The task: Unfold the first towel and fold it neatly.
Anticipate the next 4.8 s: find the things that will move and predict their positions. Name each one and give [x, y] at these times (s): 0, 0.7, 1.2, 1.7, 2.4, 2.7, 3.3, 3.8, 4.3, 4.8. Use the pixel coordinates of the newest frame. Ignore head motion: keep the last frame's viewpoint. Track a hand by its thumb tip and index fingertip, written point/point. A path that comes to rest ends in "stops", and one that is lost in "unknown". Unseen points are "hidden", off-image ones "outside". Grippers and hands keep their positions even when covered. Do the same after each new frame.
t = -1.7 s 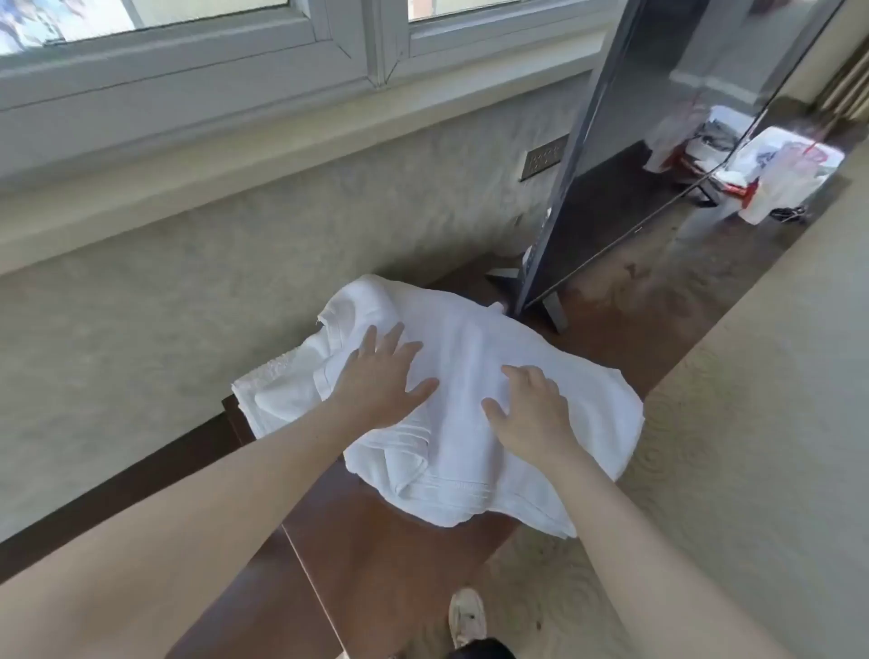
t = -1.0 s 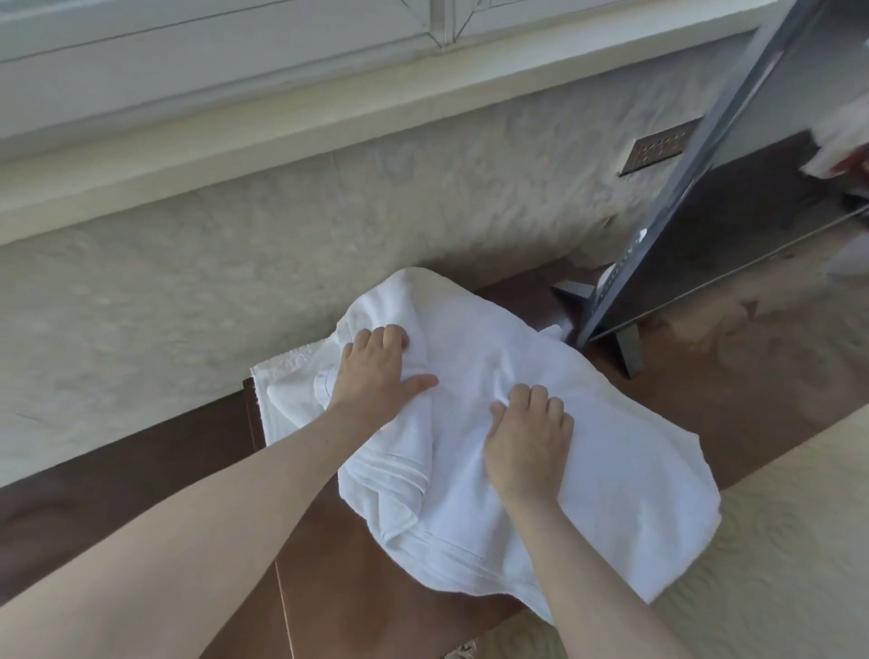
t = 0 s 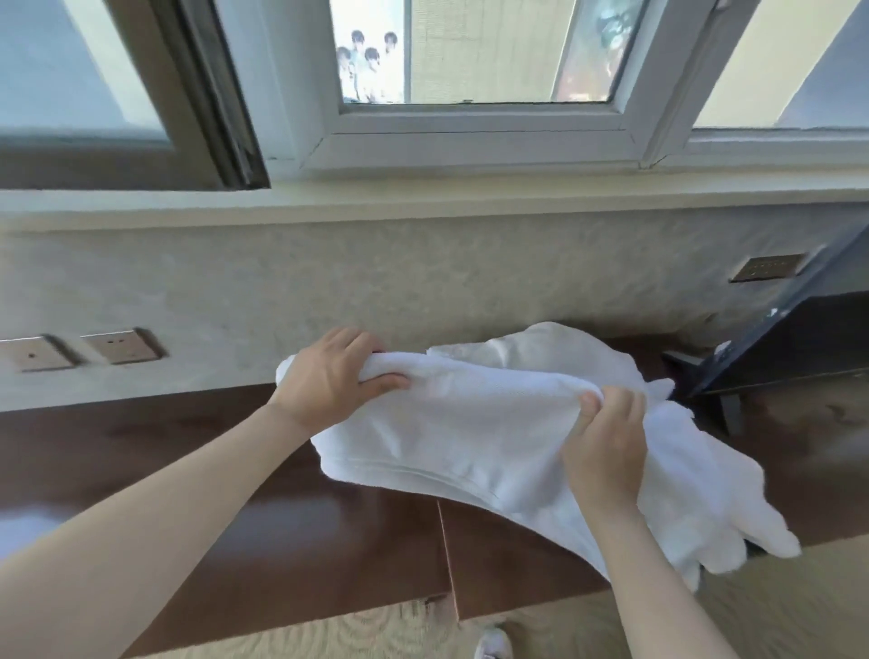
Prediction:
white embroidered towel: [509, 442] [128, 498] [102, 481] [46, 522] [67, 502] [23, 492] [23, 496] outside outside [19, 515]
left hand: [407, 373]/[374, 359] [7, 475]/outside [8, 479]/outside outside outside outside outside outside outside outside
right hand: [593, 393]/[596, 400] [229, 418]/[243, 422] [124, 430]/[135, 438] [69, 469]/[91, 440] outside/[1, 491] outside outside outside outside outside

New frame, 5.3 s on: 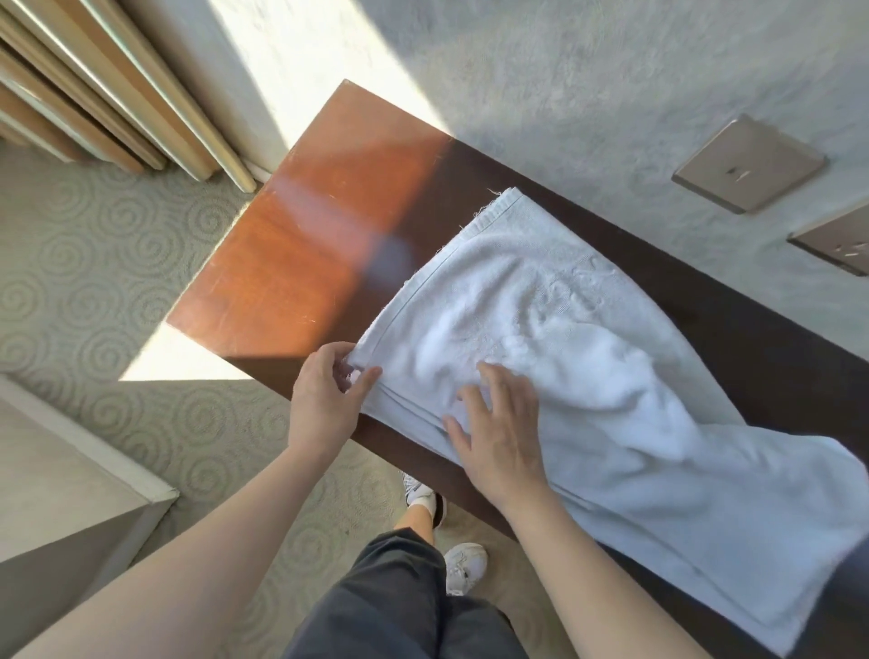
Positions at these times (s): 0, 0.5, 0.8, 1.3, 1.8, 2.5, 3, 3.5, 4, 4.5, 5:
white embroidered towel: [597, 408] [600, 425] [602, 426] [601, 412] [596, 401] [598, 389] [638, 420] [640, 422] [662, 421] [656, 422] [673, 435]
left hand: [376, 367]/[356, 352] [370, 372]/[358, 381] [368, 391]/[338, 382] [575, 383]/[570, 331] [572, 401]/[569, 348] [667, 539]/[684, 478] [750, 614]/[732, 543] [778, 603]/[764, 529] [796, 608]/[791, 534] [796, 619]/[801, 538] [813, 627]/[794, 612]
right hand: [453, 420]/[469, 400] [452, 436]/[459, 439] [424, 456]/[443, 442] [661, 358]/[665, 347] [717, 334]/[724, 330] [719, 361]/[747, 329] [767, 482]/[781, 442] [822, 436]/[818, 428] [863, 408]/[861, 381] [817, 417]/[837, 376] [810, 458]/[831, 416]

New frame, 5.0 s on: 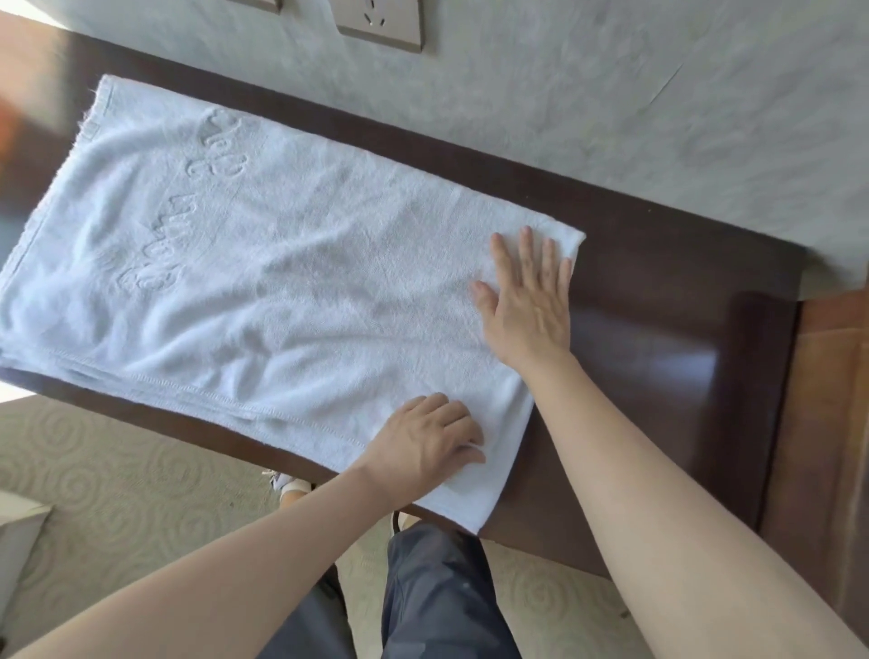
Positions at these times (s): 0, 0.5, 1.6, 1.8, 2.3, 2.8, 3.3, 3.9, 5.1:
white embroidered towel: [299, 285] [306, 283] [307, 303] [315, 301] [297, 296] [304, 290] [315, 282] [297, 285] [302, 291]
left hand: [483, 449]/[470, 440] [505, 470]/[490, 466] [507, 496]/[503, 482] [441, 345]/[450, 333] [430, 291]/[432, 235] [398, 259]/[400, 197] [395, 253]/[403, 194] [394, 251]/[403, 196] [391, 245]/[396, 192]
right hand: [480, 281]/[503, 234] [490, 280]/[506, 237] [570, 321]/[563, 267] [497, 313]/[510, 266] [445, 279]/[474, 241] [422, 250]/[447, 209] [402, 280]/[428, 243] [413, 363]/[454, 328] [448, 288]/[493, 264]

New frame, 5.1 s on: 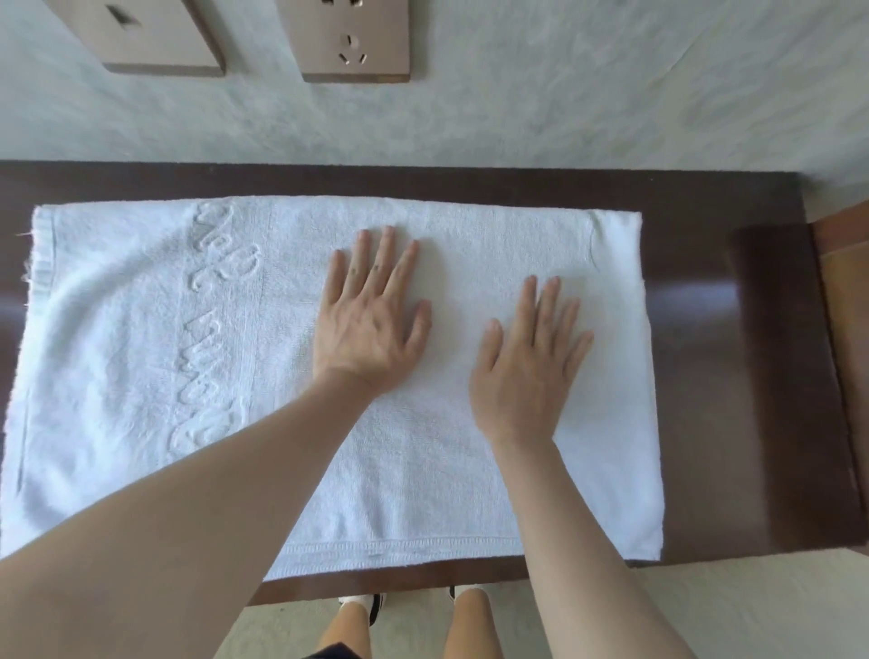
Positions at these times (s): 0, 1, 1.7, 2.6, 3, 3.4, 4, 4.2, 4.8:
white embroidered towel: [339, 380] [333, 387] [342, 384] [357, 366] [344, 378] [326, 372] [357, 388] [347, 387] [345, 385]
left hand: [421, 297]/[405, 237] [303, 382]/[284, 315] [171, 443]/[142, 377] [202, 267]/[176, 207] [252, 395]/[231, 326] [181, 487]/[145, 421] [254, 476]/[220, 417] [357, 450]/[343, 388] [538, 452]/[515, 381]
right hand: [499, 323]/[534, 282] [359, 356]/[367, 304] [324, 379]/[346, 320] [313, 387]/[346, 320] [315, 387]/[345, 320] [313, 385]/[343, 320] [320, 385]/[342, 325] [389, 390]/[406, 338] [607, 426]/[649, 389]

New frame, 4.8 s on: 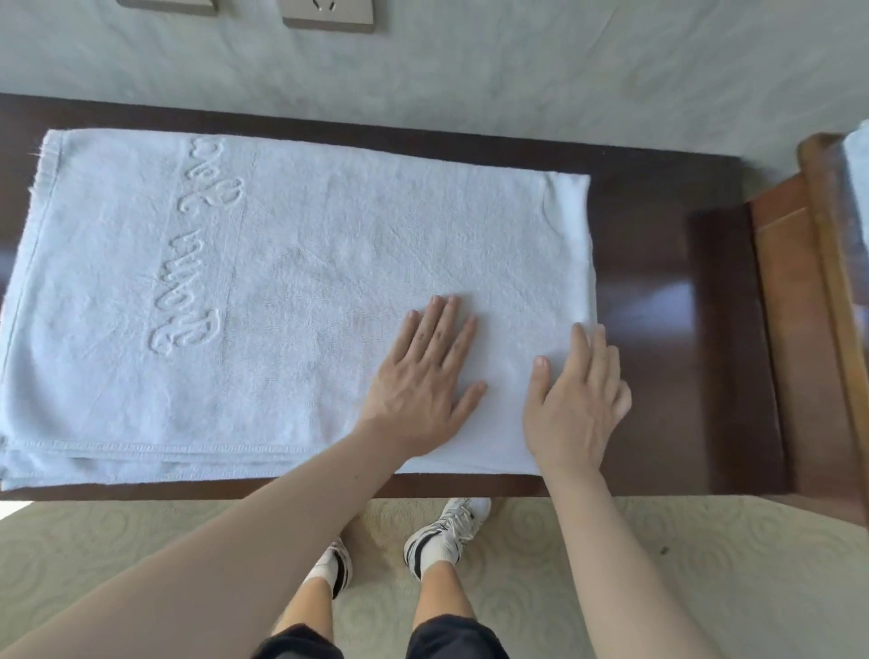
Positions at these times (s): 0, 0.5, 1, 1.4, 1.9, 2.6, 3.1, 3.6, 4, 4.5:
white embroidered towel: [306, 306] [344, 309] [272, 294] [140, 254] [162, 296] [143, 291] [160, 291] [186, 294] [176, 289] [167, 290]
left hand: [479, 378]/[463, 316] [599, 235]/[560, 227] [451, 143]/[440, 152] [60, 63]/[69, 84] [48, 158]/[64, 182] [18, 347]/outside [98, 275]/[78, 222] [150, 175]/[131, 130] [174, 338]/[161, 279] [208, 383]/[178, 322]
right hand: [546, 362]/[585, 330] [569, 362]/[576, 362] [373, 311]/[386, 318] outside/[22, 313] outside/[19, 296] [109, 324]/[105, 278] [232, 237]/[253, 183] [247, 240]/[260, 182] stops

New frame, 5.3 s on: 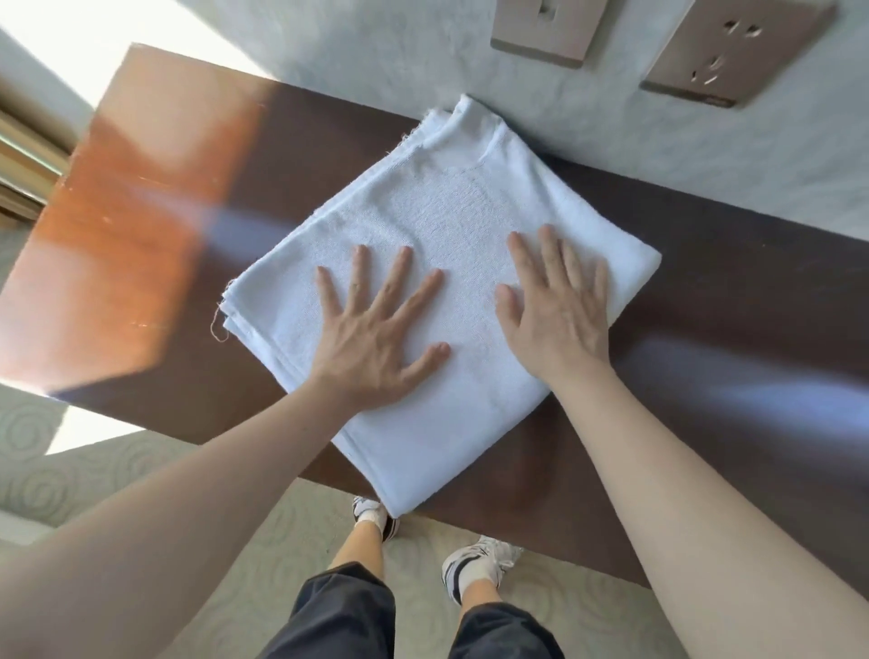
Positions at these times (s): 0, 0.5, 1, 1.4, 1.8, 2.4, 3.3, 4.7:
white embroidered towel: [441, 292] [431, 286] [429, 315] [432, 312] [432, 305] [436, 303] [434, 310] [424, 292]
left hand: [445, 341]/[434, 269] [454, 303]/[444, 245] [434, 291]/[440, 236] [398, 207]/[393, 157] [425, 332]/[430, 271] [375, 333]/[380, 274] [422, 277]/[429, 222] [373, 393]/[374, 357]
right hand: [508, 288]/[522, 238] [474, 276]/[481, 242] [477, 296]/[505, 262] [483, 273]/[517, 229] [488, 268]/[516, 225] [480, 355]/[511, 312] [483, 276]/[517, 237] [439, 397]/[460, 380]

